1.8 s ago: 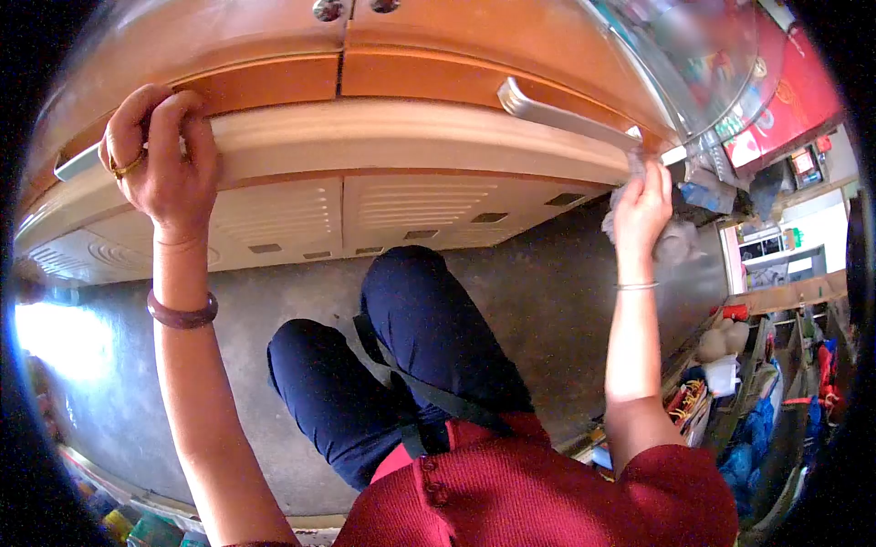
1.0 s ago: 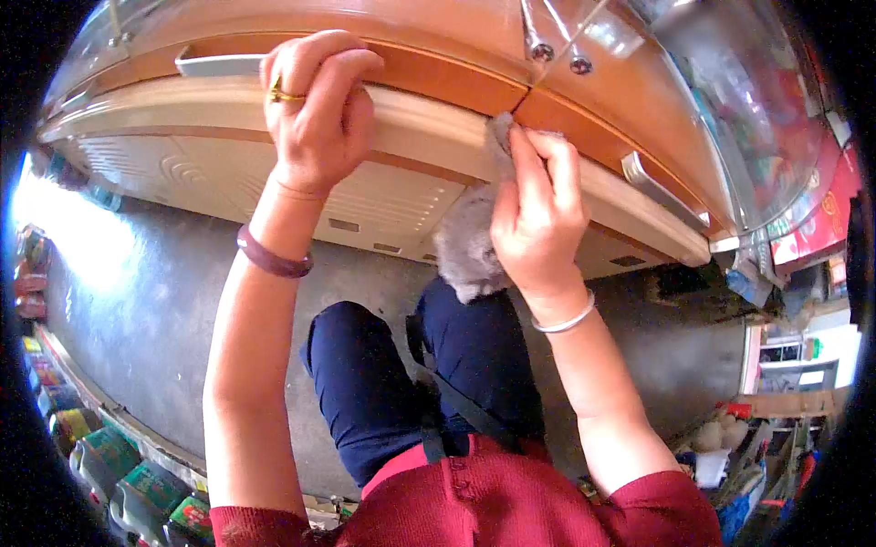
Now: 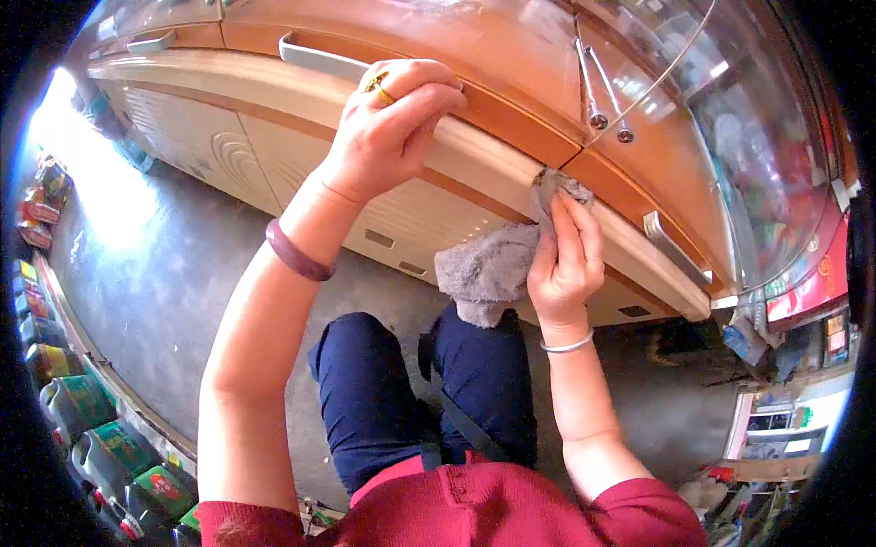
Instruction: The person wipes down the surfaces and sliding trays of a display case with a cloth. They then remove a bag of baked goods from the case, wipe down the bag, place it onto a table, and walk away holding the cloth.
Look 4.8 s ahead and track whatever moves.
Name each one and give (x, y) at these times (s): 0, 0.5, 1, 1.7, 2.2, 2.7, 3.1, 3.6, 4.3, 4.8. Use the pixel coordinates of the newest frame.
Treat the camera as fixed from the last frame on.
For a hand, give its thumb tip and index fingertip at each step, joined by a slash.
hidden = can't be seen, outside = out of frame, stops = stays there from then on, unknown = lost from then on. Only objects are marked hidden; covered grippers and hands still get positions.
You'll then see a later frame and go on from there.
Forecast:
gray cleaning cloth: (495, 263) (481, 255) (355, 217) (267, 266) (221, 254) (233, 351) (231, 279) (233, 327) (264, 364) (560, 356)
left hand: (434, 103)/(453, 99) (437, 104)/(458, 100) (254, 138)/(265, 102) (218, 306)/(217, 282) (137, 272)/(144, 267) (143, 252)/(174, 189) (212, 323)/(190, 308) (119, 271)/(136, 258) (195, 373)/(222, 308) (438, 439)/(459, 374)
right hand: (553, 226)/(554, 197) (527, 214)/(519, 168) (360, 118)/(348, 83) (289, 157)/(277, 138) (308, 169)/(310, 151) (212, 316)/(195, 292) (217, 311)/(195, 272) (257, 287)/(238, 262) (380, 330)/(365, 274) (594, 363)/(612, 307)

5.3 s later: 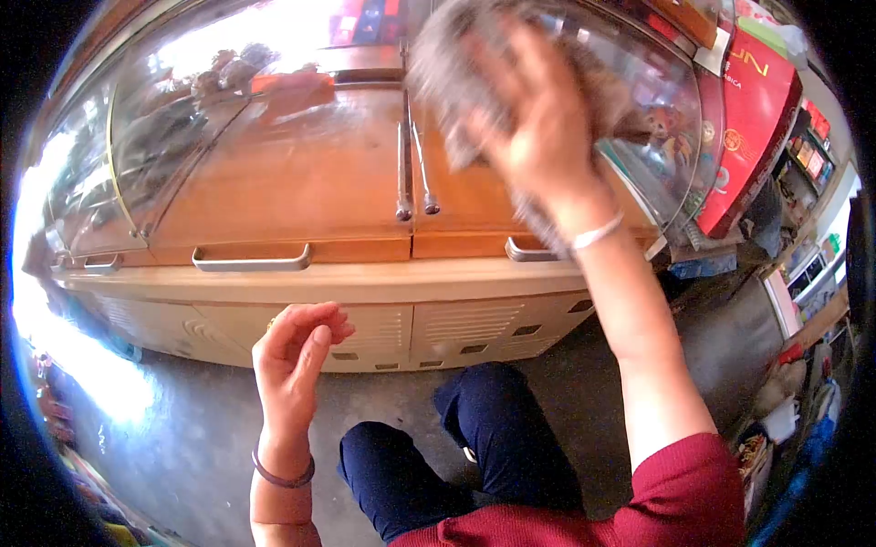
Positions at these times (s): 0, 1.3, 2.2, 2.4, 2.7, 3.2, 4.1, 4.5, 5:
gray cleaning cloth: (486, 89) (417, 178) (658, 192) (583, 104) (495, 216) (639, 57) (652, 225) (578, 285) (414, 283)
left hand: (326, 326)/(333, 310) (382, 375)/(390, 369) (390, 392)/(398, 381) (401, 393)/(407, 384) (425, 396)/(430, 388) (405, 405)/(405, 394) (416, 411)/(421, 398) (431, 422)/(436, 410) (432, 432)/(436, 422)
right hand: (464, 109)/(474, 38) (407, 218)/(376, 185) (657, 180)/(690, 159) (555, 120)/(610, 85) (463, 251)/(459, 207) (634, 39)/(650, 27) (643, 227)/(675, 205) (576, 284)/(606, 273) (395, 311)/(395, 296)

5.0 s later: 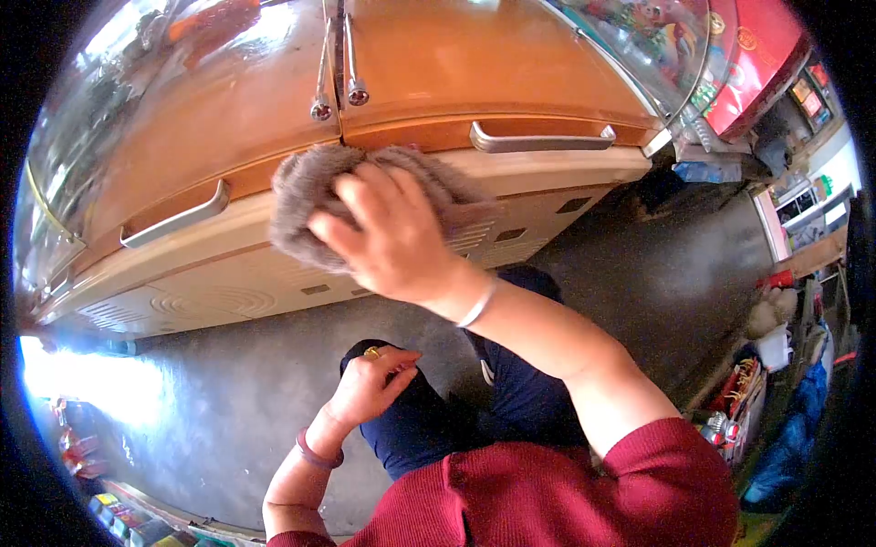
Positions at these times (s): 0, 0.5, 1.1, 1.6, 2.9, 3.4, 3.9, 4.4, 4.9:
gray cleaning cloth: (349, 198) (421, 290) (734, 263) hidden (808, 91) (800, 112) hidden (821, 109) (814, 89)
orange sliding tray with metal handle: (486, 68) (486, 68) (501, 23) (530, 69) (563, 163) (561, 167) (560, 183) (550, 169) (545, 165)
curved clear display lid: (506, 41) (506, 41) (506, 41) (493, 57) (524, 104) (525, 113) (520, 120) (514, 123) (513, 129)
left hand: (412, 372)/(415, 358) (436, 327)/(438, 305) (565, 163)/(568, 114) (611, 269)/(587, 209) (647, 447)/(632, 405) (638, 458)/(623, 413) (637, 446)/(621, 407) (650, 437)/(626, 404) (641, 441)/(621, 412)
right hand: (331, 240)/(325, 221) (436, 263)/(364, 253) (741, 248)/(707, 288) unknown

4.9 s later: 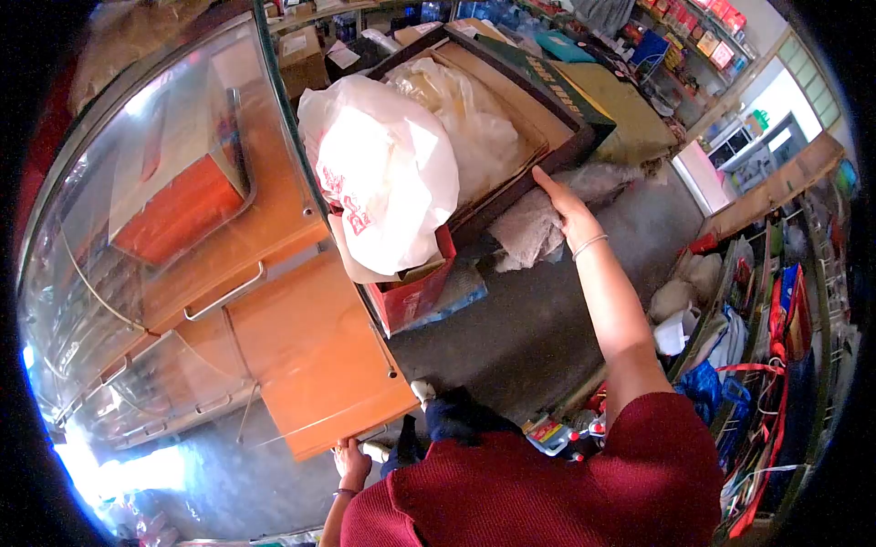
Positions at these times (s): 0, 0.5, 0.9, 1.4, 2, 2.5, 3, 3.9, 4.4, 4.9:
gray cleaning cloth: (528, 230) (513, 231) (516, 233) (602, 357) outside (538, 539) (457, 519) (354, 466) (362, 476) (341, 457)
brown box of bagged pastries: (472, 130) (472, 133) (482, 130) (597, 232) (507, 481) (429, 473) (368, 449) (313, 373) (317, 374) (306, 352)
orange sliding tray with metal handle: (318, 358) (319, 357) (319, 361) (318, 372) (315, 387) (301, 375) (283, 383) (303, 388) (314, 386) (305, 383)
curved clear display lid: (301, 349) (298, 348) (298, 339) (290, 325) (293, 342) (301, 343) (290, 351) (301, 352) (302, 340) (296, 337)
left hand: (363, 456)/(356, 445) (365, 455)/(357, 444) (363, 458)/(357, 444) (360, 464)/(358, 447) (357, 470)/(356, 456) (364, 467)/(363, 455) (363, 478)/(363, 466) (367, 466)/(364, 451) (375, 469)/(373, 456) (359, 474)/(359, 454)
right hand: (533, 167)/(522, 183) (512, 165)/(506, 180) (529, 169)/(522, 177) (660, 298)/(647, 289) (582, 525)/(571, 512) (551, 497)/(542, 492) (461, 492)/(456, 484) (352, 432)/(348, 432) (365, 445)/(362, 440) (340, 423)/(336, 424)

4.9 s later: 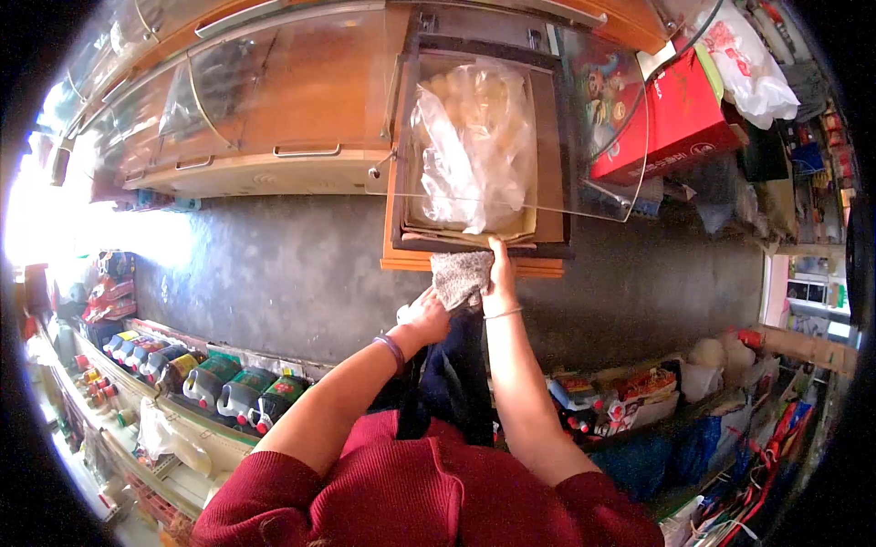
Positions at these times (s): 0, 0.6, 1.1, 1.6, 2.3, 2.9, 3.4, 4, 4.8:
gray cleaning cloth: (460, 278) (504, 368) (512, 374) (517, 364) (312, 275) (187, 240) (138, 212) (93, 256) (123, 273)
brown box of bagged pastries: (479, 148) (470, 65) stops
orange sliding tray with metal handle: (476, 171) (473, 187) (476, 147) (473, 90) stops
curved clear display lid: (513, 116) (508, 153) (498, 134) (465, 57) stops
left hand: (450, 312)/(470, 288) (442, 298)/(444, 294) (451, 248)/(453, 229) (463, 269)/(461, 256) (251, 269)/(272, 248) (159, 242)/(169, 219) (125, 220)/(136, 210) (91, 264)/(99, 248) (106, 279)/(116, 264)
right hand: (495, 234)/(480, 236) (514, 334)/(507, 326) (524, 342)/(517, 336) (532, 332)/(523, 326) (352, 253)/(343, 236) (197, 234)/(191, 208) (125, 210)/(143, 199) (85, 256)/(88, 223) (118, 255)/(140, 241)

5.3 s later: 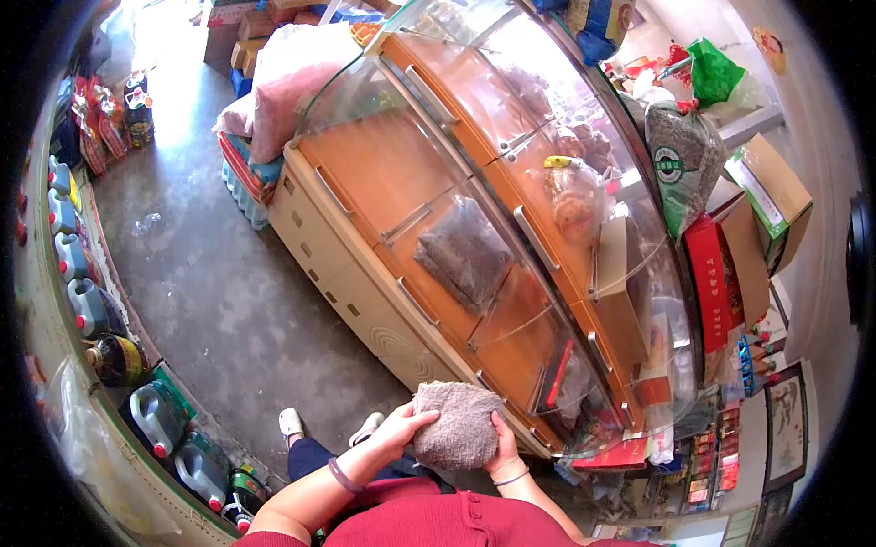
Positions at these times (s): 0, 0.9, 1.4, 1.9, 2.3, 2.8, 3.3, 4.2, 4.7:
gray cleaning cloth: (456, 425) (495, 497) (509, 496) (507, 489) (538, 463) (516, 411) (527, 388) (504, 328) (498, 327)
orange sliding tray with metal handle: (517, 335) (517, 335) (508, 353) (500, 380) (489, 397) (489, 393) (491, 390) (499, 385) (494, 382)
curved clear display lid: (528, 332) (528, 332) (528, 332) (524, 377) (517, 390) (511, 393) (515, 377) stops
left hand: (437, 412)/(442, 406) (477, 427)/(483, 407) (489, 397)/(492, 386) (465, 439)/(466, 429) (451, 457)/(454, 448) stops
right hand: (493, 412)/(471, 408) (519, 496)/(504, 492) (529, 497)/(514, 495) (525, 489)/(514, 486) (543, 468)/(543, 464) (508, 416)/(522, 419) (516, 390)/(531, 388) (496, 329)/(498, 323) (491, 331)/(499, 321)

